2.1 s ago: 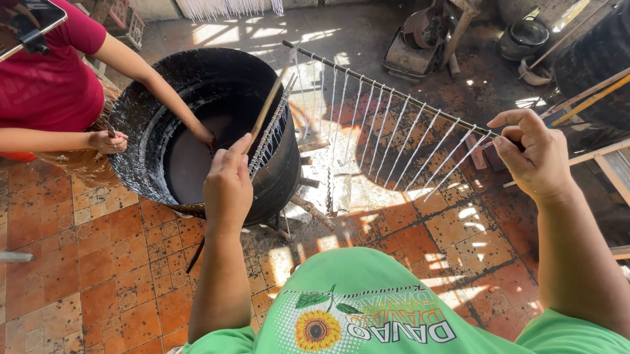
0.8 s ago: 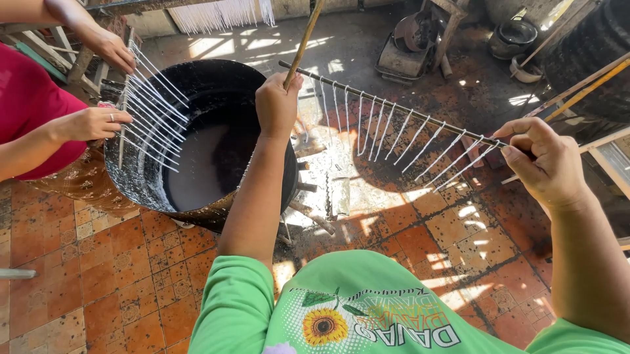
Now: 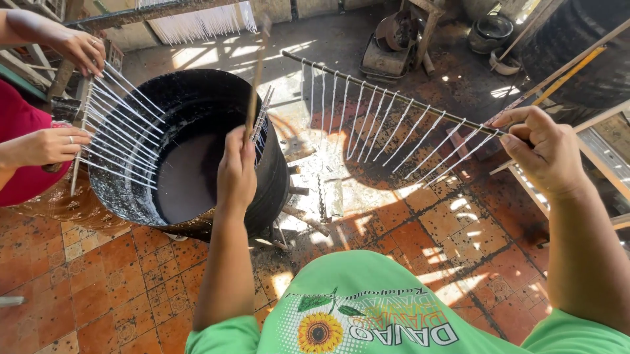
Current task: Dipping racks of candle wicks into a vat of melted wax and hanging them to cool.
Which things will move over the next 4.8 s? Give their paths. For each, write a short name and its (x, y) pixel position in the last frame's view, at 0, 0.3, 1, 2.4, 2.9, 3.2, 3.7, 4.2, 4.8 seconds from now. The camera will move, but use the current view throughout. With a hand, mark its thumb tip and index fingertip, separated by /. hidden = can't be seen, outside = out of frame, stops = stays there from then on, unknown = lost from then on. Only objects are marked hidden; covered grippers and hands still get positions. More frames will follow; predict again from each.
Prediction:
dark rod of white candle wicks: (399, 96) (413, 89) (418, 98) (483, 138) (567, 156) (565, 167) (544, 120) (502, 59) (483, 39)
thin bamboo stick: (249, 123) (270, 164) (272, 222) (324, 211) (407, 156) (585, 178) (539, 111) (425, 19) (387, 13)
left hand: (248, 143)/(252, 133) (272, 169)/(270, 149) (285, 211)/(287, 203) (332, 212)/(339, 199) (402, 174)/(408, 164) (542, 188)/(570, 157) (517, 124)/(537, 100) (435, 28)/(432, 23) (401, 30)/(401, 35)
right hand: (507, 134)/(498, 124) (527, 132)/(520, 125) (534, 154)/(527, 144) (600, 237)/(595, 221) outside outside outside/(629, 167) (581, 105)/(575, 99) (578, 40)/(574, 37)

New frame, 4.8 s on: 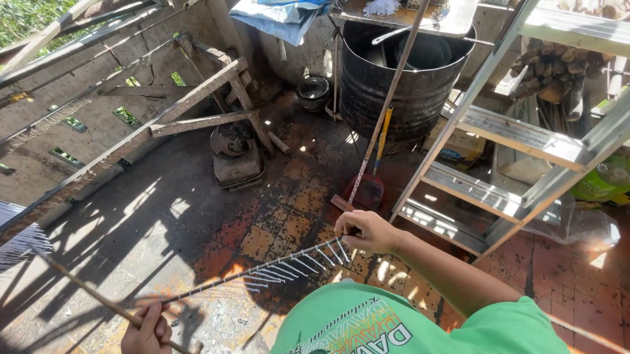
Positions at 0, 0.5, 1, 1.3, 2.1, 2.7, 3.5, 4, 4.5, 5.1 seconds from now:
dark rod of white candle wicks: (251, 271) (226, 220) (137, 202) (83, 183) outside outside outside outside outside outside
thin bamboo stick: (113, 307) (43, 292) outside outside outside outside outside outside outside (90, 257)
right hand: (344, 237)/(339, 233) (290, 176)/(289, 169) (199, 150)/(209, 142) (151, 129)/(158, 124) outside outside outside outside outside outside

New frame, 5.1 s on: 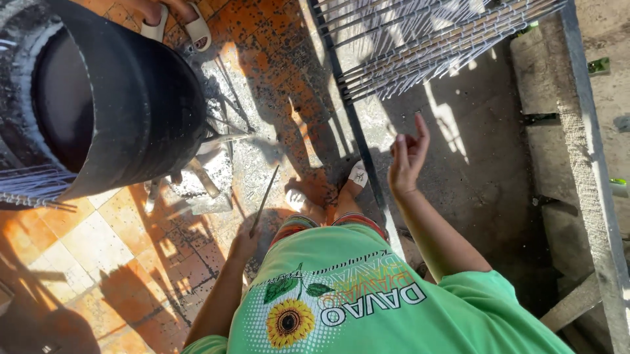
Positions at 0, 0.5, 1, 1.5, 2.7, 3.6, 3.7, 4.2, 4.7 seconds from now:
thin bamboo stick: (256, 221) (208, 295) outside outside (82, 233) (106, 201) (123, 198) (131, 194) (128, 203)
pale firewood log: hidden hidden hidden hidden (114, 192) (108, 194) (115, 190) (120, 189) (88, 195)
thick brown firewood log: (204, 177) (204, 177) (204, 177) (204, 177) (204, 177) (168, 185) (167, 183) (156, 184) (145, 187)
left hand: (265, 230)/(258, 232) (214, 308)/(219, 306) outside outside (80, 223)/(84, 221) (118, 200)/(122, 197) (126, 194)/(130, 192) (132, 190)/(139, 189) (131, 201)/(133, 196)
right hand: (403, 135)/(419, 115) (166, 303)/(159, 299) outside (70, 323)/(75, 310) (153, 217)/(169, 218) (184, 188)/(199, 186) (185, 183)/(198, 181) (186, 179)/(197, 180) (192, 217)/(201, 221)

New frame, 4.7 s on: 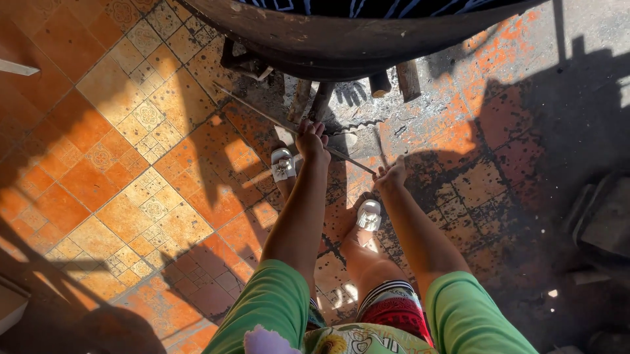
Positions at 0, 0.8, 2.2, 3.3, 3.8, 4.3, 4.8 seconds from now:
thin bamboo stick: (298, 133) outside hidden hidden hidden hidden hidden
left hand: (310, 127)/(304, 121) (10, 245)/(37, 214) unknown
right hand: (400, 156)/(397, 165) (382, 260)/(395, 240) unknown

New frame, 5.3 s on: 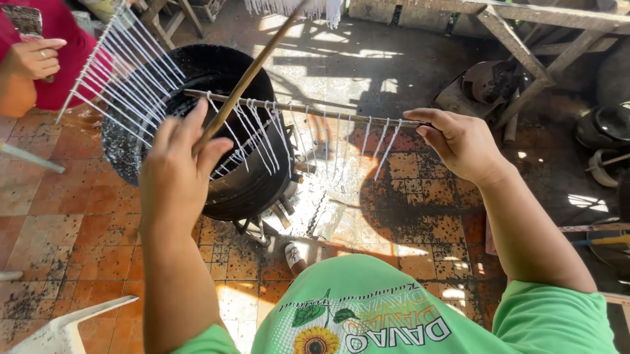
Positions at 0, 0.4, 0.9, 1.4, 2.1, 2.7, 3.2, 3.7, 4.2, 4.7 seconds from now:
thin bamboo stick: (222, 113) (312, 178) (284, 172) (273, 177) (246, 186) (238, 194) (224, 198) (206, 196) (190, 203) (181, 204)
brown rod of white candle wicks: (310, 111) (307, 57) (305, 45) (300, 51) (282, 69) (271, 76) (273, 82) (268, 89) (255, 92) (250, 94)
left hand: (231, 140)/(209, 105) (297, 201)/(310, 172) (270, 191)/(284, 163) (264, 193)/(277, 164) (239, 202)/(247, 172) (232, 210)/(242, 179) (223, 210)/(232, 180) (206, 214)/(209, 183) (192, 215)/(191, 186) (183, 217)/(181, 185)
right hand: (423, 127)/(411, 114) (432, 97)/(409, 85) (418, 91)/(421, 69) (409, 99)/(414, 70) (390, 112)/(394, 85) (382, 116)/(381, 92) (382, 115)/(379, 92) (374, 114)/(370, 92) (362, 110)/(360, 88) (357, 107)/(355, 85)

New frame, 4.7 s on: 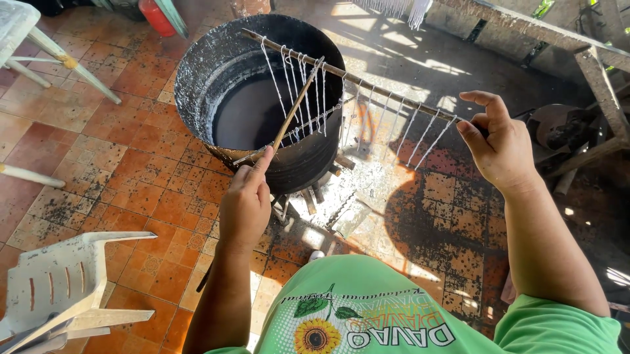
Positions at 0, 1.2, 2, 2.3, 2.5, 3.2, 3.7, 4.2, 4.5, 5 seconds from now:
thin bamboo stick: (264, 167) (255, 176) (236, 147) (257, 93) (259, 91) (249, 106) (257, 109) (244, 122) (226, 105) (233, 114)
brown rod of white candle wicks: (356, 81) (359, 87) (358, 89) (350, 95) (351, 99) (343, 104) (346, 107) (350, 101) (346, 109) (354, 107)
left hand: (261, 180)/(270, 149) (254, 187)/(259, 157) (254, 160)/(252, 152) (279, 99)/(272, 92) (280, 94)/(275, 93) (270, 110)/(270, 111) (270, 119)/(267, 102) (264, 125)/(263, 123) (251, 104)/(245, 98) (257, 116)/(248, 107)
right hand: (463, 122)/(467, 99) (465, 122)/(469, 98) (465, 119)/(468, 99) (461, 124)/(463, 106) (462, 127)/(467, 106) (456, 123)/(458, 123) (461, 127)/(462, 125) (469, 125)/(472, 123) (467, 129)/(468, 126) (474, 129)/(477, 127)

